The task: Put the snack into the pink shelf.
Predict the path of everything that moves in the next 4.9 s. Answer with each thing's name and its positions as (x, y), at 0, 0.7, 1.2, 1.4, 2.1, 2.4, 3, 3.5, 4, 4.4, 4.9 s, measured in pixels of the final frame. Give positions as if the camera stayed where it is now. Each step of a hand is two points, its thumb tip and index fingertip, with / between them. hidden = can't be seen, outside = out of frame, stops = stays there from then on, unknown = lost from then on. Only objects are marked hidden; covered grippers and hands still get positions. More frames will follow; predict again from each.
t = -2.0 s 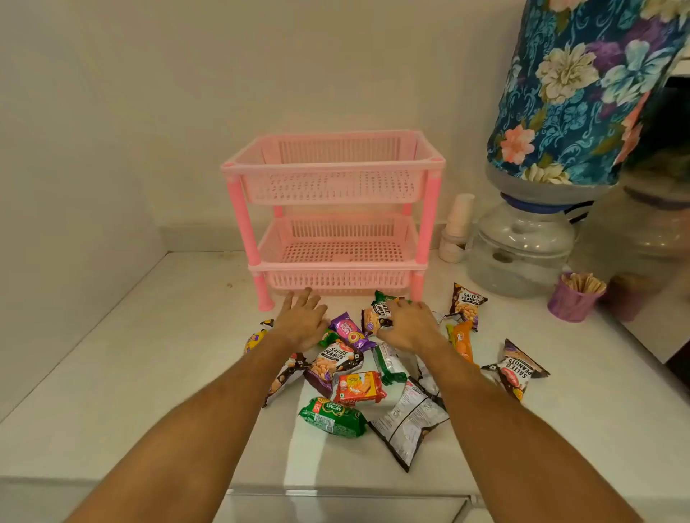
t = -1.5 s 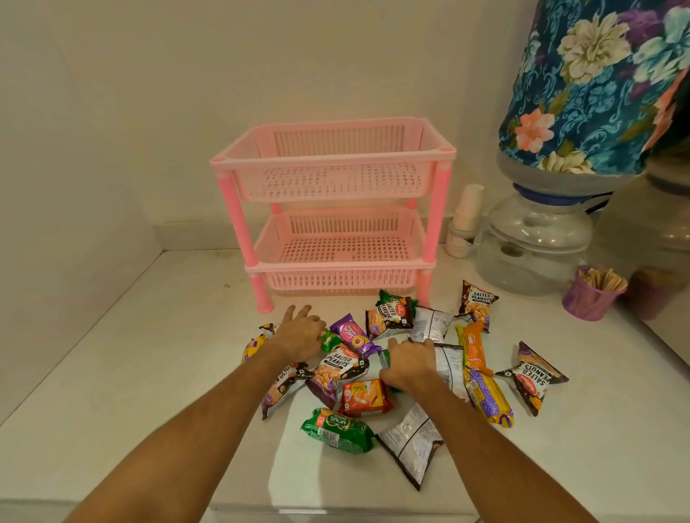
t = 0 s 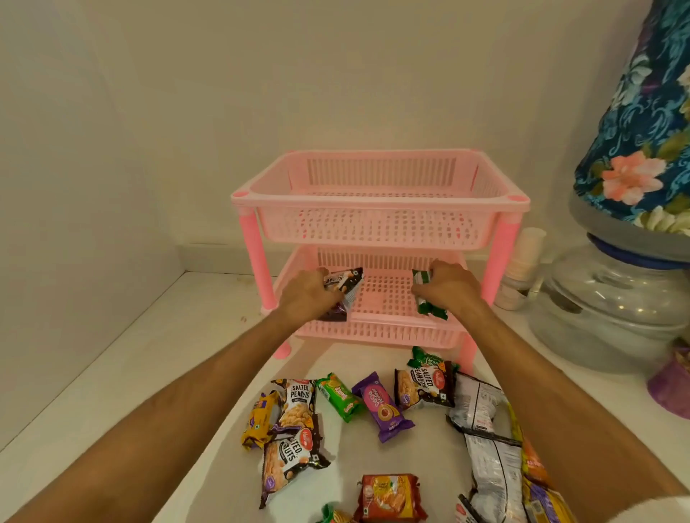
salted peanuts packet: (341, 293) (317, 278) (316, 285) (321, 295) (310, 294) stops
purple biscuit packet: (382, 407) (382, 407) (382, 407) (382, 407) (382, 407) (389, 416) (392, 390) (358, 290) (301, 153) (298, 170) (292, 202)
salted peanuts packet: (425, 385) (425, 385) (425, 385) (425, 385) (425, 385) (416, 385) (425, 351) (424, 269) (419, 154) (408, 174) (401, 186)
left hand: (339, 293)/(331, 285) (312, 277)/(303, 275) (310, 287)/(302, 287) (319, 292)/(306, 293) (379, 347)/(383, 328) (366, 425)/(390, 397) (380, 394)/(397, 369) (357, 300)/(365, 263) (310, 156)/(297, 146) (303, 182)/(287, 184) (309, 196)/(292, 193)
right hand: (415, 288)/(428, 283) (428, 306)/(433, 302) (409, 281)/(418, 263) (399, 287)/(404, 271) (407, 374)/(407, 357) (425, 400)/(415, 366) (428, 352)/(428, 336) (424, 256)/(426, 246) (432, 137)/(435, 131) (420, 168)/(429, 164) (408, 180)/(425, 180)

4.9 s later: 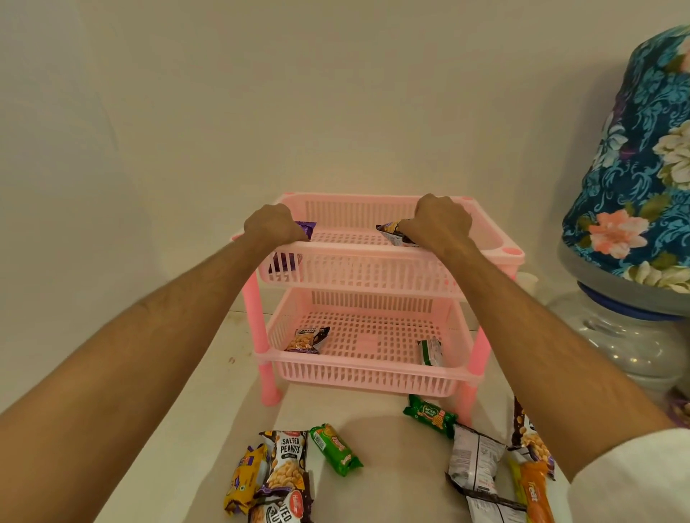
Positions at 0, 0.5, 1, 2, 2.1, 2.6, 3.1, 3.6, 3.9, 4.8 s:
purple biscuit packet: (291, 246) (293, 262) stops
salted peanuts packet: (399, 234) (401, 239) (415, 260) stops
light green biscuit packet: (336, 449) (336, 449) (336, 449) (340, 456) (340, 455) (356, 375) (342, 316) (347, 346) (338, 348) (338, 348)
red-orange biscuit packet: outside outside outside outside outside (392, 457) (400, 342) (361, 294) (353, 208) (373, 262)
left hand: (308, 241)/(291, 237) (298, 207)/(299, 211) (347, 312)/(348, 309) (322, 453)/(344, 437) (323, 452)/(342, 437) (355, 387)/(353, 362) (346, 325)/(334, 329) (341, 335)/(333, 334) (340, 325)/(338, 318) (322, 436)/(304, 417)
right hand: (405, 229)/(422, 230) (413, 231)/(421, 231) (397, 209)/(409, 207) outside outside (393, 478)/(387, 424) (393, 357)/(403, 326) (352, 307)/(363, 278) (344, 220)/(363, 204) (359, 214)/(380, 216)

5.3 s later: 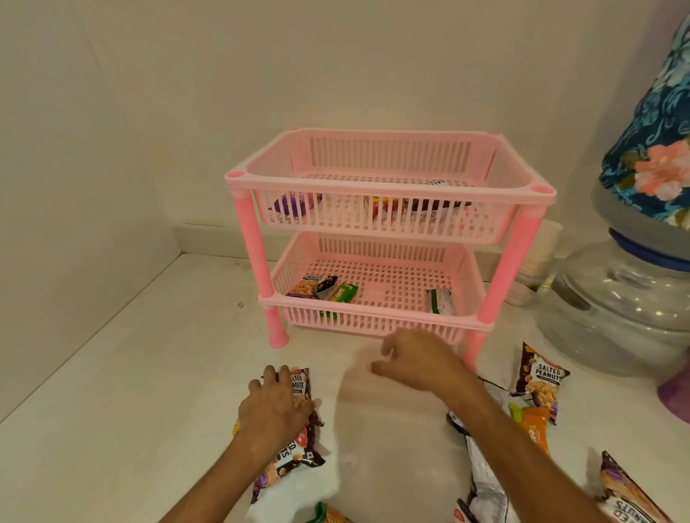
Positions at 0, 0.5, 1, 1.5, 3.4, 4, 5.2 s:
salted peanuts packet: (287, 453) (301, 457) (287, 466) (311, 421) (377, 304) (388, 296) (388, 296)
salted peanuts packet: (296, 385) (296, 385) (296, 385) (296, 385) (296, 385) (296, 385) (331, 356)
silver-backed peanuts packet: (492, 399) (463, 421) (462, 402) (444, 343) (405, 263) (416, 268) (416, 268)
small dark green biscuit packet: (432, 360) (432, 360) (432, 360) (432, 360) (432, 360) (432, 360) (413, 357)
left hand: (315, 395)/(286, 369) (326, 423)/(293, 380) (300, 421)/(299, 386) (310, 362)/(326, 328) (357, 294)/(361, 301) (375, 302)/(378, 306) (324, 361)/(338, 332)
right hand: (369, 364)/(386, 357) (446, 394)/(465, 372) (453, 405)/(460, 371) (429, 347)/(429, 318) (403, 269)/(407, 246) (394, 317)/(394, 294) (417, 376)/(425, 352)

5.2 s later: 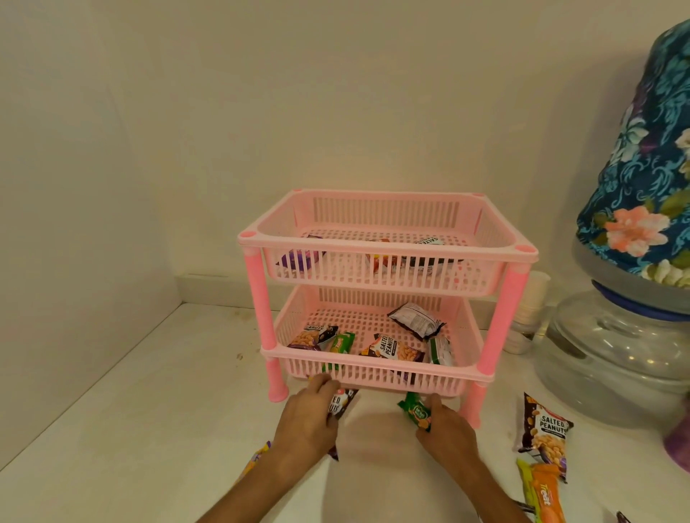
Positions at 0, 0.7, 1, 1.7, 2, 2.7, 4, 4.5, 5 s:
salted peanuts packet: (335, 411) (342, 197) (347, 223) (341, 258) (339, 252) stops
small dark green biscuit packet: (416, 411) (387, 380) (412, 258) (447, 219) (452, 238) stops
large green biscuit packet: hidden hidden hidden hidden hidden hidden outside (352, 476) (333, 323)
silver-backed peanuts packet: (499, 508) (499, 508) (499, 508) (499, 508) (499, 508) (499, 508) (455, 512) (439, 489) (372, 317)
left hand: (328, 416)/(342, 385) (339, 200)/(340, 165) (340, 227)/(340, 202) (353, 233)/(346, 230) (351, 227)/(342, 230) (346, 294)/(349, 282) outside/(361, 520) (356, 487)/(354, 441) (341, 336)/(329, 310)
right hand: (421, 431)/(428, 405) (406, 395)/(395, 366) (437, 284)/(426, 253) (455, 222)/(464, 205) (457, 218)/(465, 205) (462, 311)/(466, 294) outside/(446, 470) (434, 497)/(420, 445) (377, 335)/(373, 304)

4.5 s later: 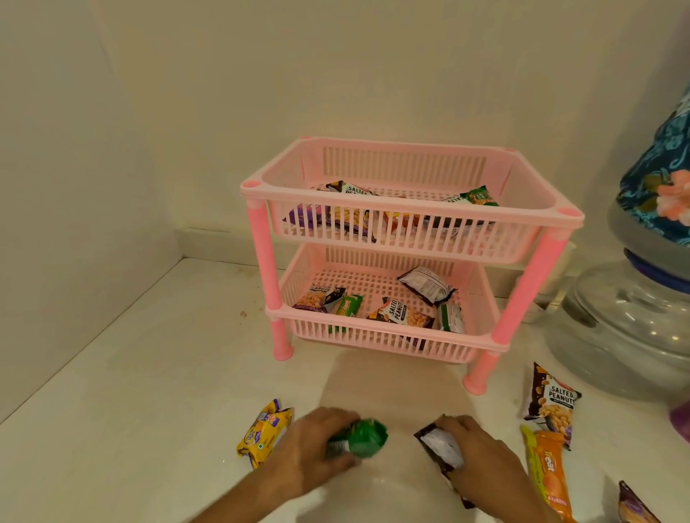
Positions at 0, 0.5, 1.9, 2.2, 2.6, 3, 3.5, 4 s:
large green biscuit packet: (359, 439) (343, 287) (330, 269) (319, 276) stops
silver-backed peanuts packet: (444, 453) (385, 280) (369, 286) stops
small yellow biscuit packet: (265, 432) (265, 432) (265, 432) (265, 432) (273, 427) (279, 423) (308, 318) (338, 134)
orange and yellow snack packet: (549, 470) (549, 470) (549, 470) (543, 460) (536, 447) (527, 454) (493, 375) (438, 205)
left hand: (363, 450)/(361, 404) (351, 300)/(338, 271) (330, 272)/(330, 259) (338, 278)/(337, 262) (308, 392)/(312, 379) (289, 433)/(273, 397) (325, 338)/(313, 292) (353, 153)/(338, 114)
right hand: (440, 461)/(428, 411) (390, 300)/(386, 267) (427, 351)/(431, 323) (487, 415)/(495, 388) (519, 461)/(541, 425) (524, 462)/(522, 431) (482, 410)/(475, 349) (422, 214)/(417, 168)

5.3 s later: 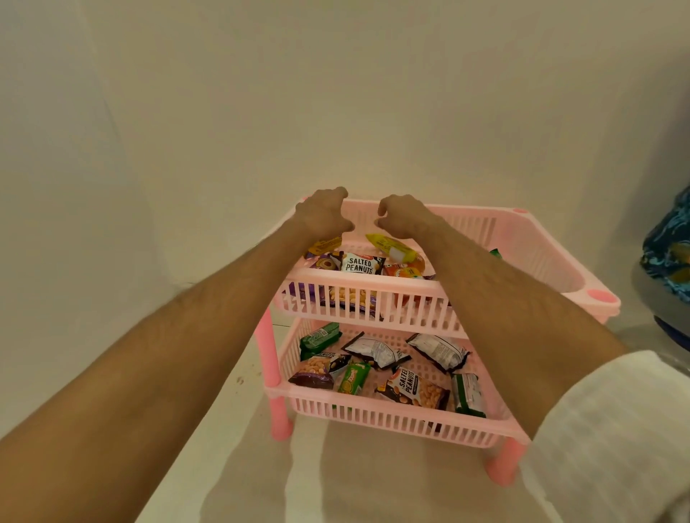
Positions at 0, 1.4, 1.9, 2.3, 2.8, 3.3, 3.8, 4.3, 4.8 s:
silver-backed peanuts packet: hidden outside outside outside (468, 520) (443, 236) (410, 185) (397, 178) (474, 233)
salted peanuts packet: outside outside outside outside outside (665, 391) (463, 215) (446, 245) hidden
left hand: (353, 227)/(343, 196) outside outside outside/(422, 515) outside/(456, 449) (432, 255)/(414, 187) (408, 199)/(386, 150) (388, 194)/(370, 143) (457, 269)/(445, 187)
right hand: (377, 220)/(383, 212) outside outside outside outside (669, 438)/(638, 339) (461, 221)/(468, 187) (446, 229)/(448, 199) (526, 298)/(524, 278)

